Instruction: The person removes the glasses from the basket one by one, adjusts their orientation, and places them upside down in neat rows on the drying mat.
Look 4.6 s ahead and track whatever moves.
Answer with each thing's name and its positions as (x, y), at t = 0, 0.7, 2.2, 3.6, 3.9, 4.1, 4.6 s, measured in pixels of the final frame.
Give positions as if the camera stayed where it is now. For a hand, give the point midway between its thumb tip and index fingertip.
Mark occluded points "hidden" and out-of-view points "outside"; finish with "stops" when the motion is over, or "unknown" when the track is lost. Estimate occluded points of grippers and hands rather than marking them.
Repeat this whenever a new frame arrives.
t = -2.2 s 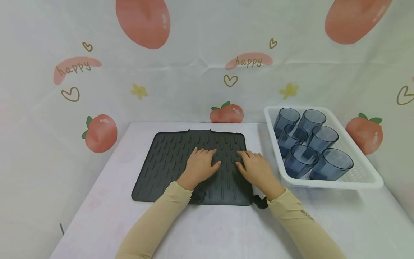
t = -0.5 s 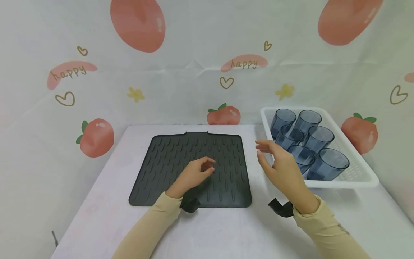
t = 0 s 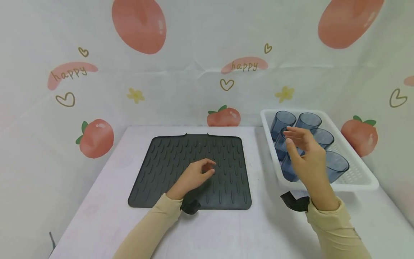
right hand: (288, 133) (326, 128) (344, 146) (334, 152) (332, 153) (331, 154) (329, 155)

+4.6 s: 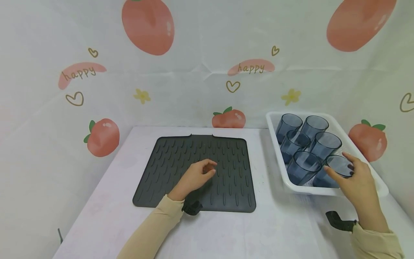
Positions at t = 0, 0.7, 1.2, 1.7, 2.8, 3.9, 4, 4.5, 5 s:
blue translucent drinking glass: (333, 172) (333, 172) (333, 172) (333, 172) (338, 169) (354, 155) (353, 155) (350, 148) (340, 149)
right hand: (336, 159) (335, 160) (334, 162) (333, 162) (341, 158) (362, 147) (363, 146) (360, 142) (349, 143)

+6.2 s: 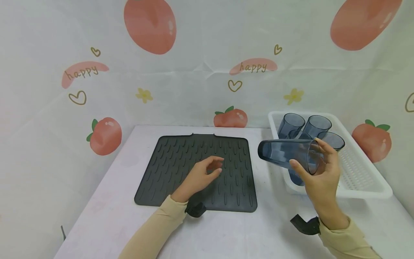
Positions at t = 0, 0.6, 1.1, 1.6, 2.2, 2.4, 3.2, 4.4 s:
blue translucent drinking glass: (292, 155) (269, 165) (255, 173) (248, 174) (246, 175) (245, 175) (240, 177) (224, 171)
left hand: (221, 166) (228, 166) (233, 171) (236, 176) (234, 179) (232, 178) (228, 174) (219, 161)
right hand: (303, 151) (279, 162) (267, 171) (260, 172) (258, 172) (258, 172) (252, 180) (253, 195)

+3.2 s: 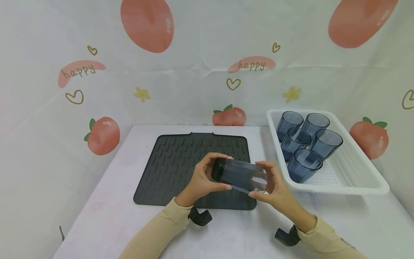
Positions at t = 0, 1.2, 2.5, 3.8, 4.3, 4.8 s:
blue translucent drinking glass: (239, 176) (223, 169) (211, 161) (185, 145) (178, 142) (174, 137)
left hand: (227, 172) (218, 159) (211, 155) (183, 137) (176, 131) (171, 126)
right hand: (252, 179) (252, 193) (252, 198) stops

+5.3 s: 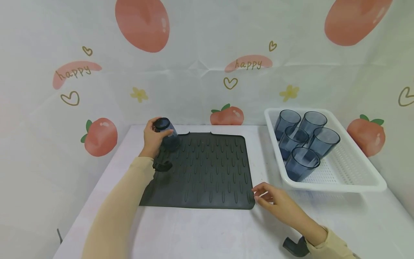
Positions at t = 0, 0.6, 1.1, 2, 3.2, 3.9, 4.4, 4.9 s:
right hand: (252, 197) (252, 198) (252, 198) (253, 197) (269, 174) (306, 154) (310, 149) (308, 149)

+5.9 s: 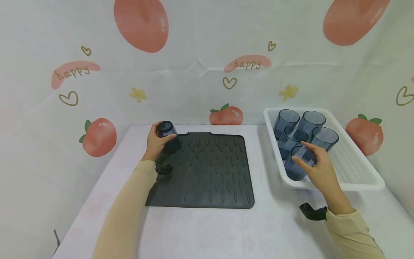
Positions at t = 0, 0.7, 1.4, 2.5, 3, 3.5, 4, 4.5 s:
blue translucent drinking glass: (300, 163) (299, 163) (299, 163) (301, 165) (305, 165) (309, 161) (312, 156) (310, 153)
right hand: (298, 150) (295, 152) (294, 155) (295, 159) (301, 156) (308, 152) (313, 147) (312, 146)

